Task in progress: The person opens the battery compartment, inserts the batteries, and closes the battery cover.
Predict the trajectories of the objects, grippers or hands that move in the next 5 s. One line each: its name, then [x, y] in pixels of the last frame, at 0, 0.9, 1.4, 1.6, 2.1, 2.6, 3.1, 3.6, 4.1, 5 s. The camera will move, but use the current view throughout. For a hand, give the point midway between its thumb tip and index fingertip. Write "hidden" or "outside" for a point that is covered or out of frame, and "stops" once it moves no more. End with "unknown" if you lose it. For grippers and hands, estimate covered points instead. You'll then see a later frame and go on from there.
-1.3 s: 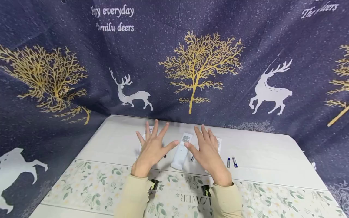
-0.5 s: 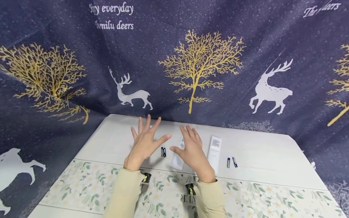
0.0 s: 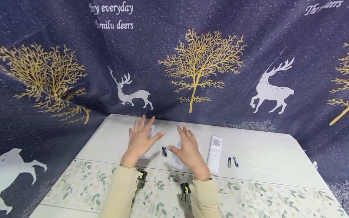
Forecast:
white remote control: [147, 143] [147, 143] [147, 143] [147, 143] [147, 142] [147, 143] [144, 144] [143, 142] [145, 138] [149, 133]
white battery cover: hidden [144, 151] [144, 151] [144, 151] [145, 151] [144, 152] [143, 152] [143, 152] [146, 148] [151, 144]
left hand: [157, 125] [150, 126] [147, 128] [147, 129] [146, 132] [146, 134] [144, 134] [143, 132] [144, 127] [144, 119]
right hand: [173, 137] [164, 135] [162, 135] [161, 135] [157, 137] [160, 136] [160, 136] [158, 137] [156, 139] [150, 142]

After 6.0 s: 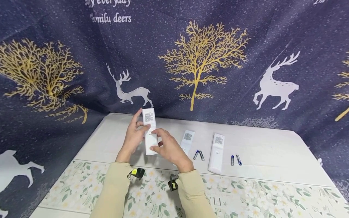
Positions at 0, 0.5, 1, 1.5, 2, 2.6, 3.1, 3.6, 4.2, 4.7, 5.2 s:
white remote control: [150, 131] [149, 130] [149, 130] [151, 131] [149, 129] [147, 128] [145, 128] [143, 127] [143, 127] [140, 126] [139, 125]
white battery cover: [151, 142] [151, 141] [151, 141] [152, 142] [151, 141] [152, 141] [155, 144] [155, 149] [157, 152] [154, 158] [152, 160]
left hand: [143, 116] [143, 116] [143, 116] [146, 116] [142, 115] [141, 114] [138, 113] [136, 112] [136, 111] [132, 111] [130, 111]
right hand: [151, 141] [151, 140] [150, 140] [152, 142] [151, 137] [151, 135] [154, 139] [152, 144] [155, 147] [151, 153] [150, 155]

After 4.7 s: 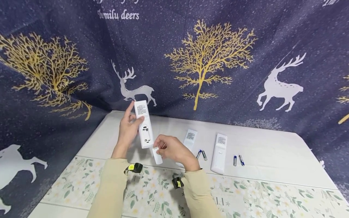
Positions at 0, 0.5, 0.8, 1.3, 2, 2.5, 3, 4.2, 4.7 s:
white battery cover: [158, 156] [155, 159] [155, 160] [154, 163] [154, 166] stops
right hand: [155, 151] [153, 154] [153, 155] [151, 158] [151, 162] [152, 164] [153, 150] [164, 144] [165, 149]

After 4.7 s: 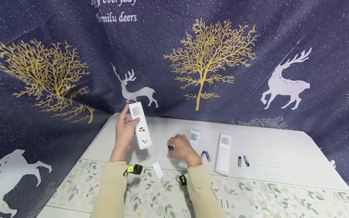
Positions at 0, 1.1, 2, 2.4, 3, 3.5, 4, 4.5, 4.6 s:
white remote control: [140, 125] [141, 125] [141, 126] [141, 126] [142, 126] [144, 126] [146, 126] stops
blue and silver battery: [170, 148] [170, 148] [168, 144] [168, 139] [169, 135] [168, 132] [166, 131] stops
left hand: [131, 111] [131, 112] [132, 112] [132, 112] [133, 112] [135, 112] [137, 112] [140, 112] [140, 112]
right hand: [167, 151] [166, 153] [165, 145] [164, 140] [164, 136] [163, 133] [159, 130] stops

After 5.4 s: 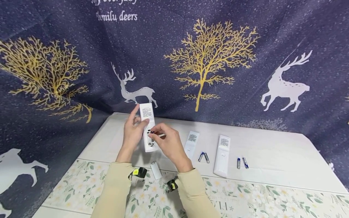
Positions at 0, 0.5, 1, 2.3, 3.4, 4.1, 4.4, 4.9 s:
blue and silver battery: [156, 134] [154, 138] [151, 139] [150, 139] [151, 139] [151, 140] [151, 141] [151, 143]
right hand: [149, 134] [147, 135] [146, 135] [147, 135] [152, 124] stops

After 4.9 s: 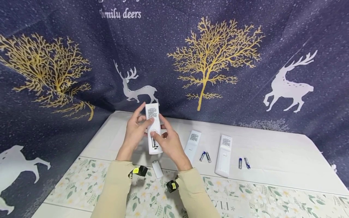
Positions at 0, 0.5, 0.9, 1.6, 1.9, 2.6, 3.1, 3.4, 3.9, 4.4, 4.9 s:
right hand: [155, 123] [155, 124] [157, 124] [158, 124] [160, 126] [169, 132] [173, 144] [174, 150] [173, 155] stops

